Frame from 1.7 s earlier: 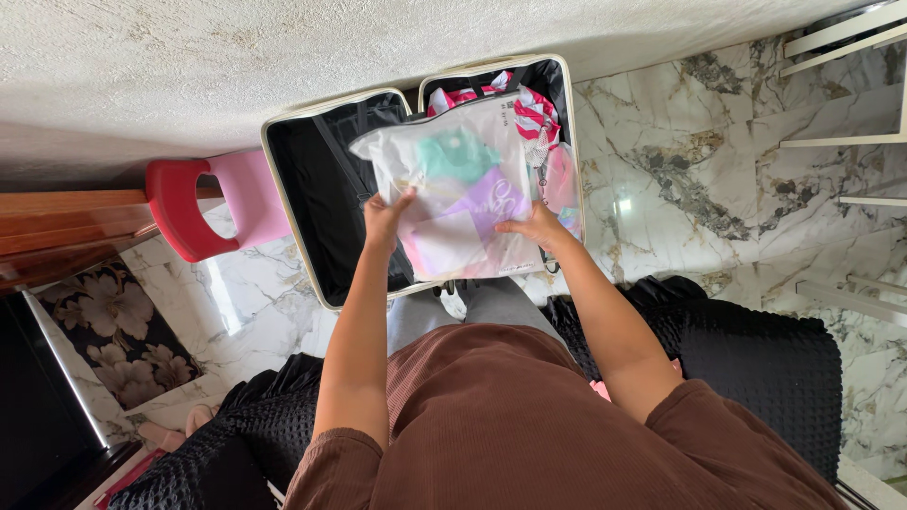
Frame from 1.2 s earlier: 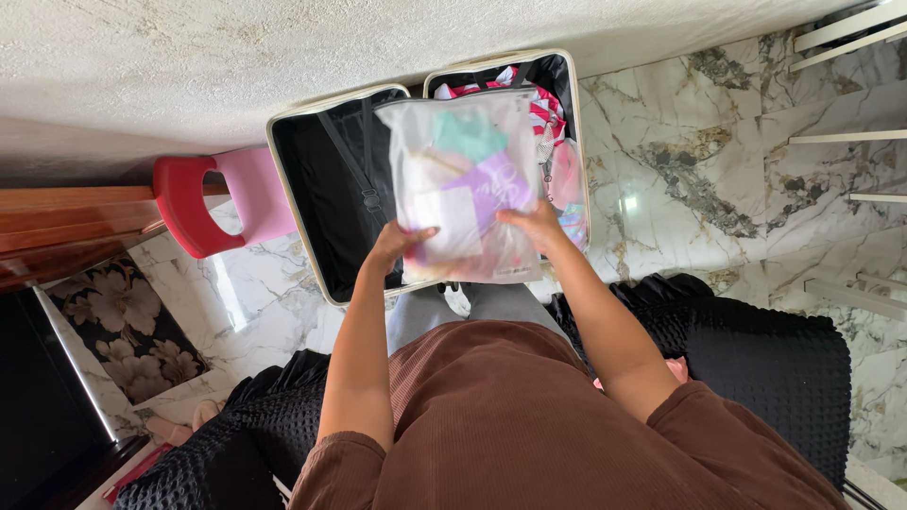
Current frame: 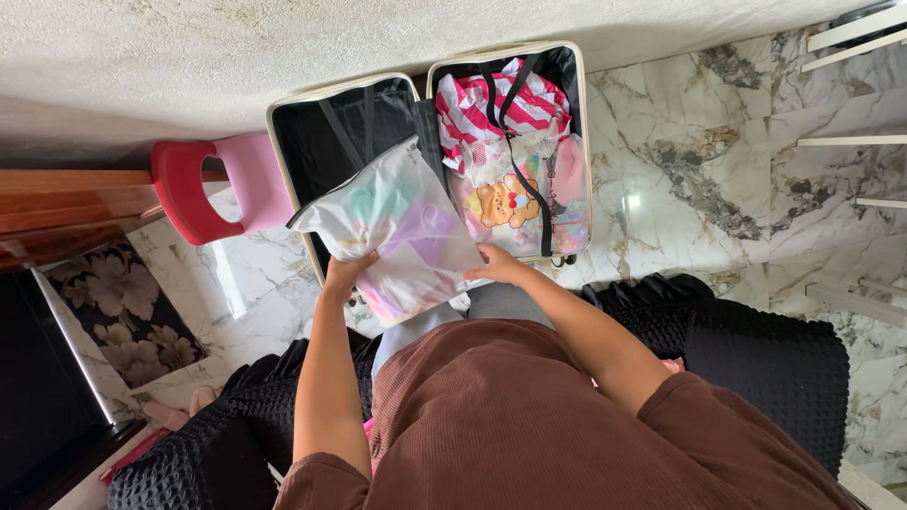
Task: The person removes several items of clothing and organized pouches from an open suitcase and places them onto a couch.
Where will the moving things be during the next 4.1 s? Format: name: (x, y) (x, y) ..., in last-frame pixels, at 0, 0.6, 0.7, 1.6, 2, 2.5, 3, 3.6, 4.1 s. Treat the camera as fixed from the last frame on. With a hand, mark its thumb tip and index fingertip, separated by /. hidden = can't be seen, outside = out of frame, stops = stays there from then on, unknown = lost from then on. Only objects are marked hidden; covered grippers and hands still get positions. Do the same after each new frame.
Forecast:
translucent zip pouch with teal and purple items: (395, 234) (379, 226) (376, 231) (344, 265) (355, 254) (328, 221) (337, 181) (332, 204) (339, 238)
pink and white striped garment with white mesh lining: (500, 113) (500, 113) (500, 113) (436, 68) (437, 48) (410, 196) (332, 107) (459, 161) (588, 89)
left hand: (378, 255)/(368, 238) (383, 257)/(370, 244) (377, 267)/(366, 253) (352, 317)/(346, 312) (357, 301)/(349, 295) (373, 272)/(369, 269) (381, 244)/(381, 230) (368, 243)/(365, 234) (353, 253)/(347, 248)
right hand: (465, 277)/(464, 253) (470, 246)/(475, 227) (474, 224)/(472, 217) (485, 141)/(481, 145) (491, 171)/(489, 170) (483, 286)/(485, 296) (461, 276)/(472, 259) (561, 132)/(550, 116) (721, 66)/(715, 45)

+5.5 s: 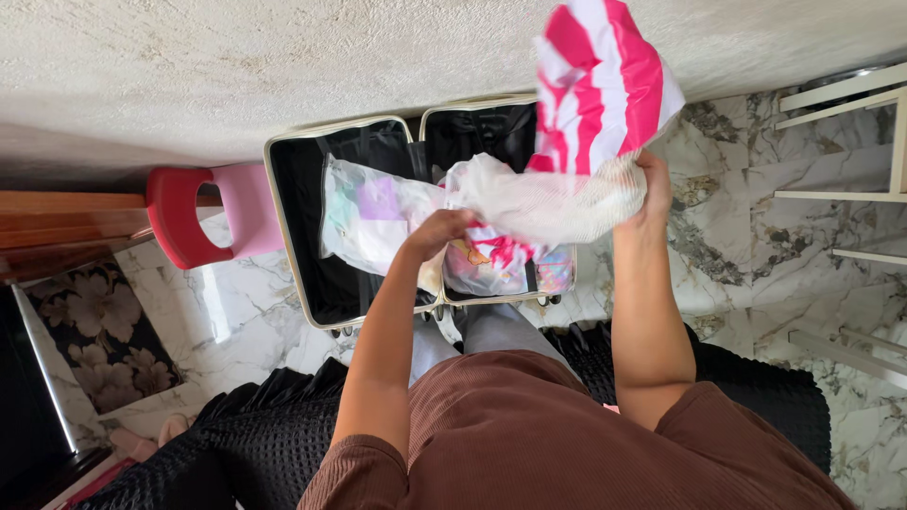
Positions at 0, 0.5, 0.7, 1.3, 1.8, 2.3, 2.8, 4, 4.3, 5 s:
pink and white striped garment with white mesh lining: (567, 163) (517, 197) (511, 203) (546, 185) (527, 173) (499, 183) (431, 280) (472, 221) (470, 233) (477, 255)
left hand: (463, 218)/(467, 218) (446, 204)/(449, 209) (456, 214)/(448, 225) (403, 149)/(413, 165) (394, 185)/(381, 179) (499, 219)/(506, 225) (383, 235)/(413, 236) (441, 277)/(470, 313) (383, 254)/(433, 234) (446, 258)/(459, 245)
right hand: (633, 148)/(624, 137) (589, 167)/(582, 158) (524, 239)/(528, 221) (655, 184)/(649, 146) (628, 179)/(639, 157) (483, 226)/(487, 205) (460, 305)/(448, 279) (506, 228)/(520, 202) (498, 253)/(504, 218) (505, 255)/(498, 226)

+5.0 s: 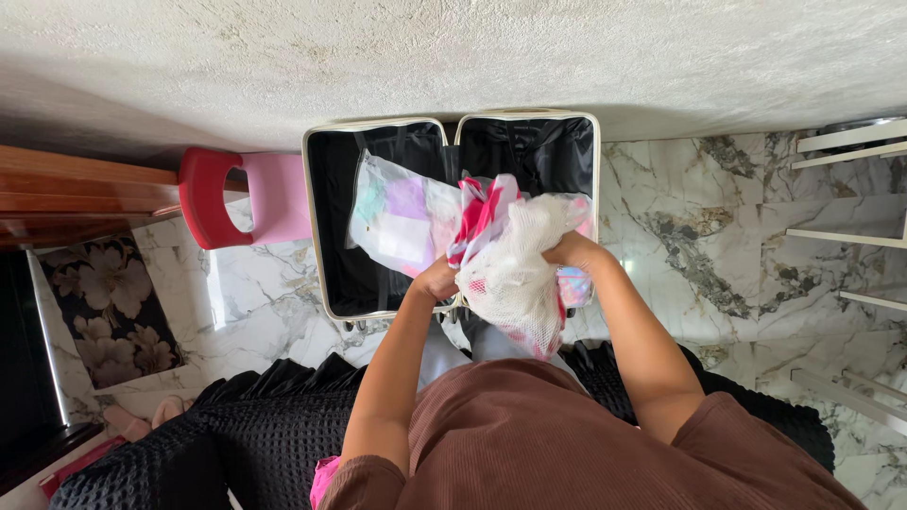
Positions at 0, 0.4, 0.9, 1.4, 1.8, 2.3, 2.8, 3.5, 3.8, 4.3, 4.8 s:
translucent zip pouch with teal and purple items: (401, 217) (401, 217) (369, 158) (384, 161) (452, 184) (641, 342) outside outside outside outside outside
pink and white striped garment with white mesh lining: (507, 258) (454, 255) (410, 223) (410, 233) (450, 257) (565, 383) outside outside outside outside outside
left hand: (479, 257)/(491, 247) (420, 254)/(433, 250) (375, 246)/(379, 254) (391, 245)/(400, 254) (422, 259)/(416, 246) (547, 350)/(562, 309) outside outside (559, 507)/(573, 492) (565, 474)/(566, 455) (539, 377)/(537, 362)
right hand: (534, 260)/(529, 233) (462, 242)/(462, 210) (420, 217)/(425, 179) (424, 228)/(442, 186) (462, 265)/(467, 237) (545, 388)/(566, 391) outside outside outside outside outside

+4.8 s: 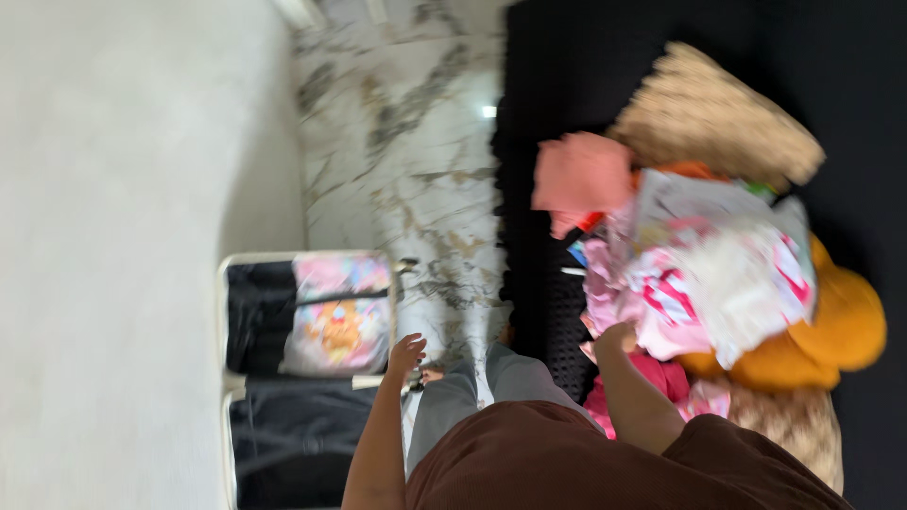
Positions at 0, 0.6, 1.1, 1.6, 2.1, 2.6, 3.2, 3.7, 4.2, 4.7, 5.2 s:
translucent pouch with teddy bear print: (339, 316) (339, 316) (339, 316) (341, 322) (304, 336) (256, 412) (233, 401) (259, 385) (243, 375) (290, 369) (292, 388)
left hand: (430, 336)/(426, 328) (347, 477)/(351, 468) (365, 497)/(369, 488) (373, 440)/(379, 434) (368, 412)/(358, 417) (287, 444)/(271, 450) (247, 476)/(209, 460) (236, 469)/(234, 459) (113, 502)/(127, 485) (265, 442)/(287, 422) (253, 454)/(268, 435)
right hand: (640, 315)/(618, 318) (369, 322)/(380, 326) (367, 378)/(345, 374) (351, 374)/(352, 358) (309, 366)/(315, 362) (275, 407)/(288, 402) (175, 374)/(170, 375) (212, 319)/(198, 326) (254, 342)/(266, 351) (257, 320)/(270, 317) (275, 361)/(268, 345)

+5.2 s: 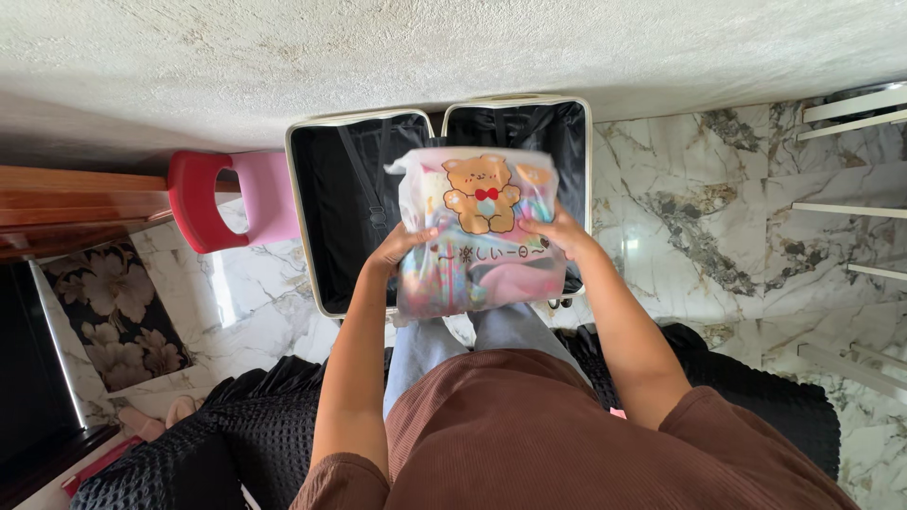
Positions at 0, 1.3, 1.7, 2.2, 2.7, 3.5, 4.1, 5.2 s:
translucent pouch with teddy bear print: (479, 227) (484, 218) (493, 228) (568, 283) (572, 366) (436, 506) outside outside
left hand: (436, 231)/(436, 217) (429, 211)/(429, 201) (442, 215)/(443, 219) (512, 297)/(512, 263) (543, 332)/(554, 318) outside/(518, 504) (461, 504)/(468, 492) (484, 454)/(489, 444)
right hand: (522, 224)/(528, 197) (530, 201)/(529, 194) (543, 216)/(542, 213) (637, 304)/(641, 296) (626, 454)/(632, 448) outside outside outside

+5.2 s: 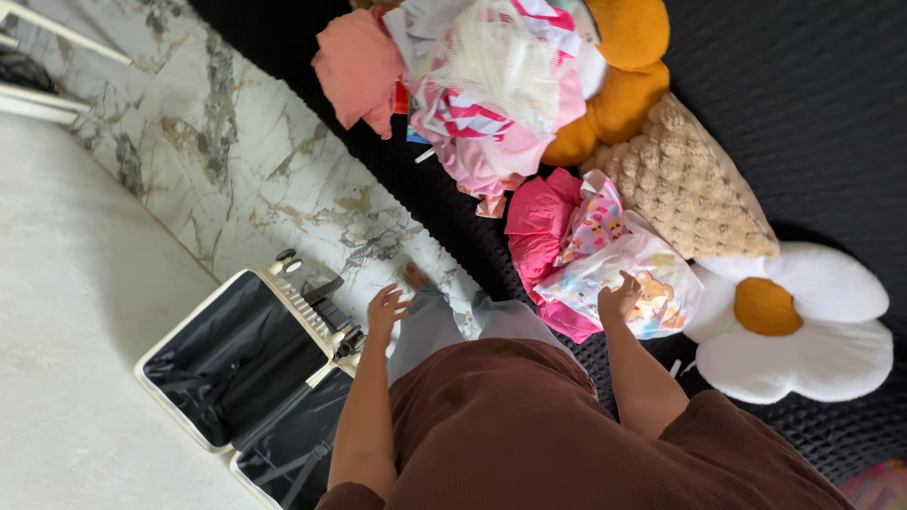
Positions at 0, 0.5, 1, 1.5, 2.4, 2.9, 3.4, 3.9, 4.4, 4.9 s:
translucent zip pouch with teal and purple items: outside outside outside outside outside outside outside outside (503, 16) (456, 65)
pink and white striped garment with white mesh lining: (499, 68) (499, 68) (499, 68) (499, 68) (505, 64) (523, 56) (569, 136) stops
left hand: (399, 292)/(399, 282) (336, 288)/(339, 279) (305, 203)/(313, 198) (372, 159)/(382, 155) (434, 75)/(435, 28) (468, 91)/(482, 47) (459, 116)/(471, 108) (429, 86)/(437, 84) (424, 74)/(426, 71) (422, 58)/(423, 55)
right hand: (607, 283)/(622, 263) (554, 238)/(560, 223) (475, 220)/(487, 207) (511, 219)/(522, 211) (475, 106)/(525, 135) (480, 73)/(517, 114) (551, 162)/(585, 167) (543, 135)/(579, 149) (490, 90)/(490, 102) (473, 167)/(478, 152)

